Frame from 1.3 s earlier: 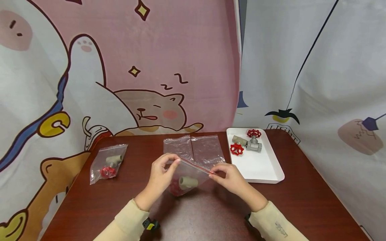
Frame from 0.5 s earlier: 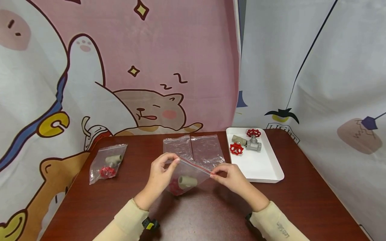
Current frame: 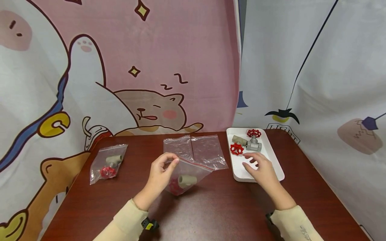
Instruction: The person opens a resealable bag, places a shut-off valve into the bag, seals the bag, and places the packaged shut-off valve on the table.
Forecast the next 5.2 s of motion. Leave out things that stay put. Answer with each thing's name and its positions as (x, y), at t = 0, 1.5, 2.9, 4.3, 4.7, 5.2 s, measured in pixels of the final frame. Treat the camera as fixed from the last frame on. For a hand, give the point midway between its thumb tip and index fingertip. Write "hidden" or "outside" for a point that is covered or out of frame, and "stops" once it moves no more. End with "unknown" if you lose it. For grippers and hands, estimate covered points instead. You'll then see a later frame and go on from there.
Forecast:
clear zip bag containing a red-handled valve: (186, 175) (151, 157) (153, 155) (151, 152) (149, 152) (145, 155)
left hand: (183, 160) (148, 139) (153, 138) (150, 155) (146, 154) (142, 158)
right hand: (248, 160) (287, 167) stops

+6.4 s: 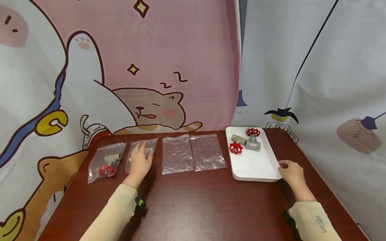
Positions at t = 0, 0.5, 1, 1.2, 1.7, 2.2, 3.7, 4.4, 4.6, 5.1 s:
clear resealable bag: (177, 155) (177, 155) (178, 154) (177, 154) (176, 156) (176, 155) (175, 161) (179, 164) stops
left hand: (152, 147) (171, 152) (170, 158) (169, 158) (167, 153) (170, 147) (171, 152) (175, 156) stops
right hand: (286, 166) (286, 166) (286, 166) (286, 167) (286, 166) (286, 166) (224, 156) (204, 160) (204, 161) (204, 164)

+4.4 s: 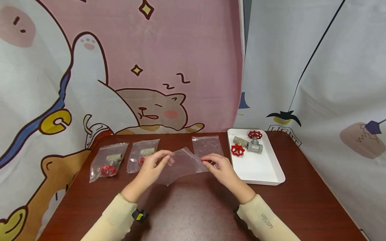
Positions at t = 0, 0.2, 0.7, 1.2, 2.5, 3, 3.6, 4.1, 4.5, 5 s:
clear resealable bag: (180, 165) (180, 165) (179, 166) (178, 167) (180, 176) (183, 174) (182, 176) (180, 179) (180, 178) (177, 180)
left hand: (176, 157) (176, 157) (177, 155) (189, 166) (189, 171) (189, 167) (185, 155) (185, 156) (188, 156) (191, 158)
right hand: (206, 161) (206, 163) (206, 166) (202, 171) (203, 166) (204, 164) (202, 168) (202, 166) (199, 165) (194, 169)

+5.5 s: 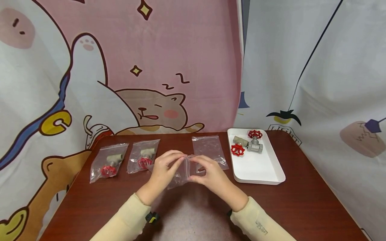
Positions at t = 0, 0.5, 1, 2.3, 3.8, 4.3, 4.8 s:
beige shut-off valve with red handwheel: (239, 146) (239, 146) (239, 146) (239, 145) (237, 143) (227, 145) (219, 148)
left hand: (189, 158) (184, 156) (182, 156) (181, 157) (181, 158) (182, 157) (183, 155)
right hand: (192, 170) (212, 151) (240, 134) (246, 145) (241, 144) (231, 146) (222, 148)

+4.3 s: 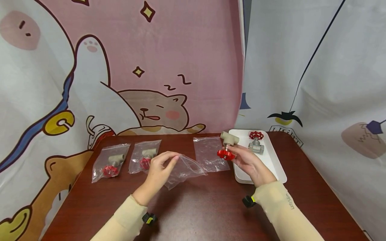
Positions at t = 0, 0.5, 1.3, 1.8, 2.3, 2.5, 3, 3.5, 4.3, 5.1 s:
clear resealable bag: (182, 171) (182, 171) (183, 174) (185, 177) (185, 178) (185, 179) (185, 177) stops
beige shut-off valve with red handwheel: (228, 145) (220, 148) (210, 149) (205, 153) (201, 158) (200, 159) (199, 159) (200, 160) (194, 164) (190, 172)
right hand: (232, 146) (223, 149) (215, 149) (210, 153) (205, 158) (204, 159) (203, 158) (201, 158) (200, 161) (193, 168)

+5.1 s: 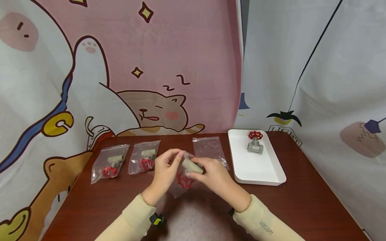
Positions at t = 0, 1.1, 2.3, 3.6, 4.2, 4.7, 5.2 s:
beige shut-off valve with red handwheel: (189, 172) (185, 177) stops
right hand: (192, 168) (204, 169) (205, 168) (193, 161) (194, 162) (199, 165) (200, 166)

